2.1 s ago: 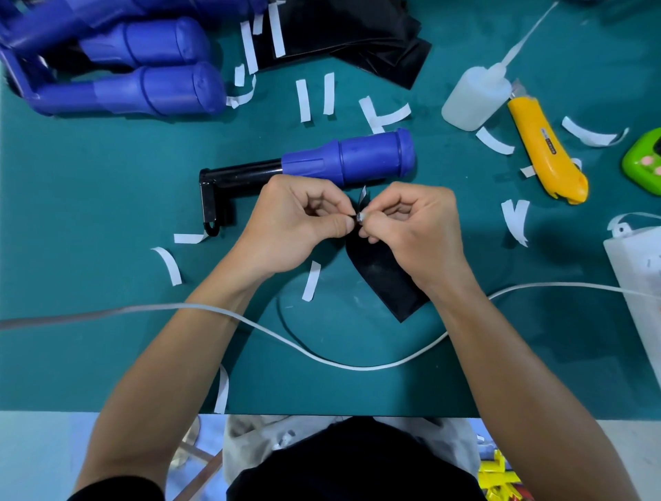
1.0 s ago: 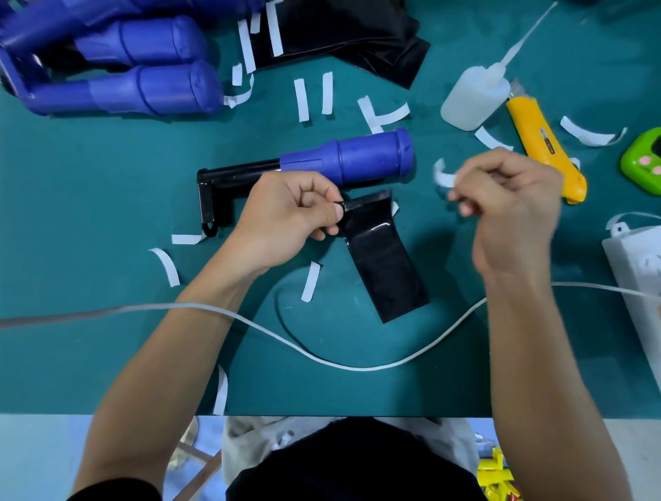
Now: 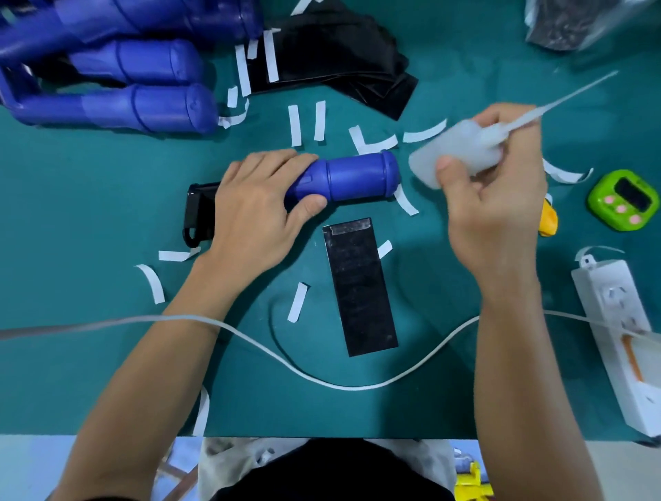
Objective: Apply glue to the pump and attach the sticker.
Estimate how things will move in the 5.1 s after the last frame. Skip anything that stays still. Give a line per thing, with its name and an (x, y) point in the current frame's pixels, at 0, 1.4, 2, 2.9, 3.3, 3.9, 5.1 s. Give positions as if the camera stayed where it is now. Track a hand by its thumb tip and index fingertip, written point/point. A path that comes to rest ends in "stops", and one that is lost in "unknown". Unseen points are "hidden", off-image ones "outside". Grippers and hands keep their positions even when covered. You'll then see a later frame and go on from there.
white glue bottle with long nozzle: (460, 152) (496, 85) (418, 109) (409, 116) (407, 115) (409, 117) (434, 120)
left hand: (322, 191)/(306, 158) (324, 186)/(312, 142) stops
right hand: (447, 161)/(474, 129) (467, 107)/(464, 116) (376, 124)/(417, 112) (371, 127)/(404, 120) (371, 129)/(401, 124) (370, 130)/(396, 129) (394, 131)/(428, 130)

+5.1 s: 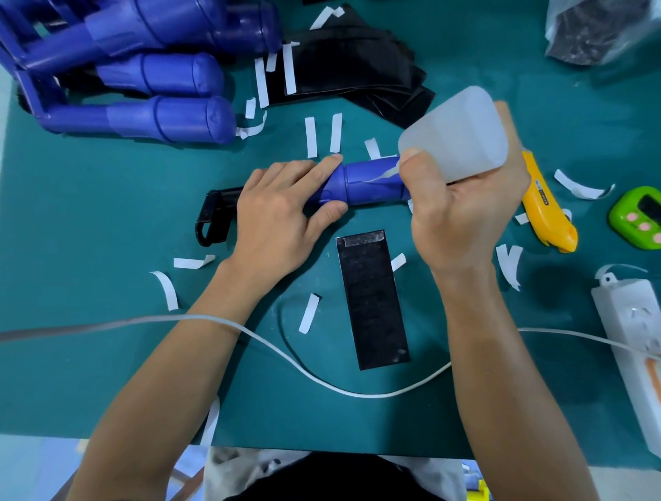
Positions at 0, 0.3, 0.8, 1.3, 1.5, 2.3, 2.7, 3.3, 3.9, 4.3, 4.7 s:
white glue bottle with long nozzle: (454, 137) (465, 137) (490, 135) (522, 128) (585, 112) (499, 137) (469, 147) stops
yellow utility knife: (543, 205) (543, 205) (543, 205) (543, 205) (543, 205) (543, 205) (536, 185) (555, 214) (419, 222) stops
left hand: (341, 195)/(328, 156) (341, 195)/(328, 157) (341, 196)/(327, 156) (341, 197)/(327, 156) (341, 196)/(327, 157) (341, 197)/(326, 157) (343, 196)/(321, 161) (343, 198)/(321, 163) stops
right hand: (413, 147)/(448, 147) (423, 144)/(467, 143) (444, 143)/(496, 145) (471, 139)/(499, 137) (542, 116)/(537, 142) (444, 164)/(456, 170) (533, 202)/(543, 193) (541, 224)/(564, 206) (412, 237)/(426, 209) (411, 238)/(425, 213) (406, 236)/(423, 211)

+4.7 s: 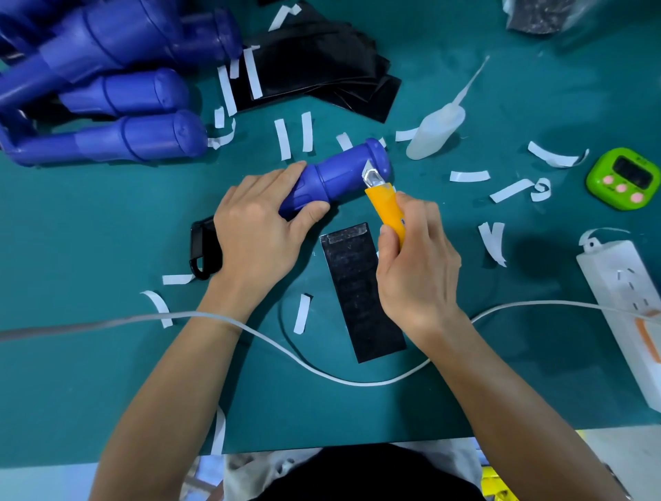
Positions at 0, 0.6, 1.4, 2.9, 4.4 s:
black ProTaper sticker: (362, 292) (362, 292) (362, 292) (362, 292) (368, 234)
yellow utility knife: (389, 212) (394, 209) (508, 189) (493, 217) (493, 217)
left hand: (321, 198)/(294, 168) (322, 198)/(294, 169) (316, 196)/(291, 164) (303, 203)/(292, 161) (336, 205)/(340, 217)
right hand: (387, 225)/(399, 199) (394, 227)/(402, 201) (510, 192)/(512, 172) (420, 219)/(430, 227) (372, 188)/(372, 205)

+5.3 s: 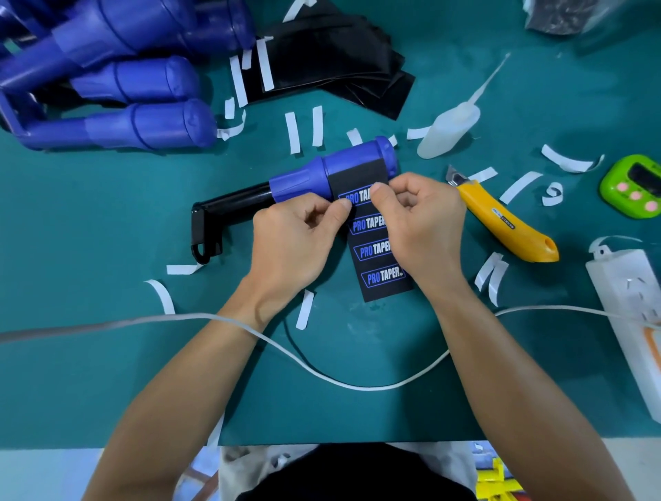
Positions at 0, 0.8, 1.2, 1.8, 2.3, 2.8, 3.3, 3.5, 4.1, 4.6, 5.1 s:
blue and black pump: (295, 185) (313, 178) (331, 169) (296, 174) (281, 163) (296, 184) (295, 183) (293, 184) (293, 184) (296, 186) (332, 237)
black ProTaper sticker: (372, 231) (372, 231) (364, 237) (358, 223) (357, 176) (373, 174) (369, 179) (368, 181) (370, 190) (372, 189) (388, 177)
left hand: (343, 199)/(337, 222) (349, 160)/(344, 143) (326, 167)/(331, 150) (314, 196)/(298, 132) (313, 180)/(282, 142) (329, 192)/(310, 156) (318, 188)/(309, 163) (318, 192)/(307, 164) (321, 194)/(307, 165) (320, 198)/(311, 167) (331, 194)/(361, 223)
right hand: (377, 181)/(380, 204) (392, 160)/(403, 158) (375, 159)/(386, 138) (366, 159)/(389, 130) (369, 197)/(362, 195) (387, 188)/(394, 191) (385, 213)/(397, 214) (387, 212)/(397, 215) (389, 231)/(388, 220) (389, 219)/(393, 218) (401, 179)/(389, 171)

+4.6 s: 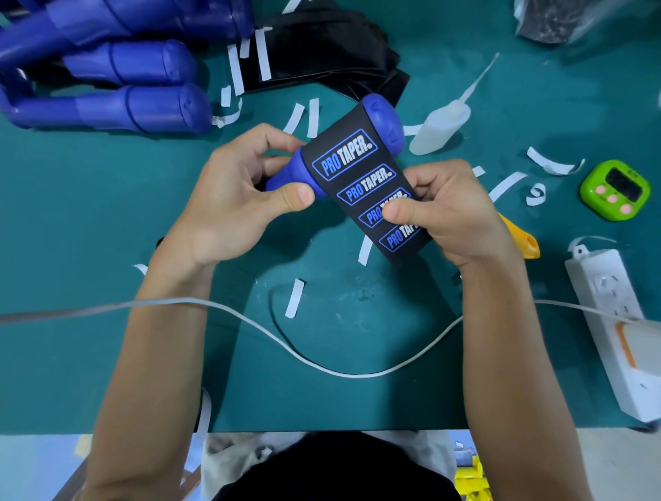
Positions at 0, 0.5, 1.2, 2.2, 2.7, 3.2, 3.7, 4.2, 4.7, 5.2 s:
blue and black pump: (291, 175) (324, 226) (340, 160) (382, 194) (384, 196) (385, 190) (385, 191) (385, 189) (380, 189) (391, 189)
black ProTaper sticker: (365, 182) (381, 168) (346, 165) (332, 189) (332, 191) (336, 187) (336, 188) (334, 188) (334, 188) (339, 186)
left hand: (315, 186)/(306, 156) (326, 182)/(353, 213) (310, 199)/(326, 128) (303, 216)/(308, 160) (316, 214)/(311, 172) (314, 203)/(315, 176) (310, 189)/(312, 169) (327, 201)/(322, 166) (322, 203)/(330, 167) (318, 184)/(331, 171)
right hand: (380, 211)/(385, 211) (394, 169)/(382, 164) (312, 191)/(337, 140) (349, 202)/(362, 206) (348, 200)/(372, 186) (361, 196)/(370, 174) (358, 185)/(371, 171) (368, 176)/(363, 165) (354, 178)/(361, 167) (373, 196)/(371, 175)

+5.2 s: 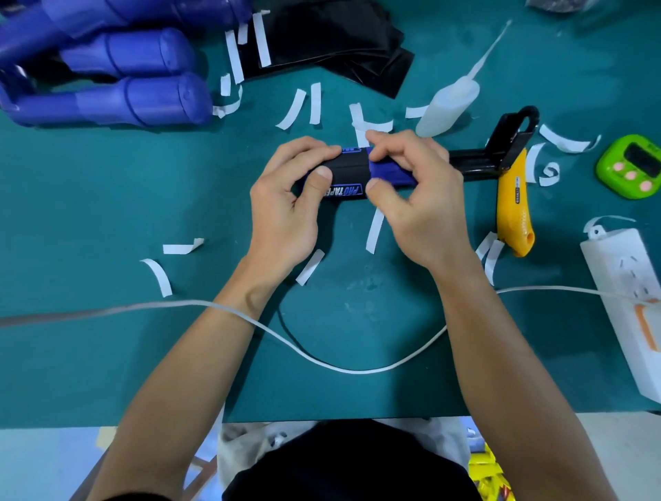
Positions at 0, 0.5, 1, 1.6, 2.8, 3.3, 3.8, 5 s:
white glue bottle with long nozzle: (448, 106) (448, 106) (448, 106) (448, 106) (448, 106) (452, 87) (431, 141) (475, 110)
left hand: (322, 171)/(335, 158) (321, 172)/(334, 157) (348, 200)/(335, 160) (334, 190)/(337, 165) (341, 213)/(335, 159) (337, 206)/(334, 154) (342, 207)/(335, 153) (346, 201)/(333, 152)
right hand: (379, 182)/(376, 160) (368, 176)/(373, 178) (372, 176)/(376, 181) (373, 176)/(376, 177) (468, 152)/(508, 72) (453, 113)/(458, 78) (424, 163)/(425, 130) (428, 122)/(421, 139)

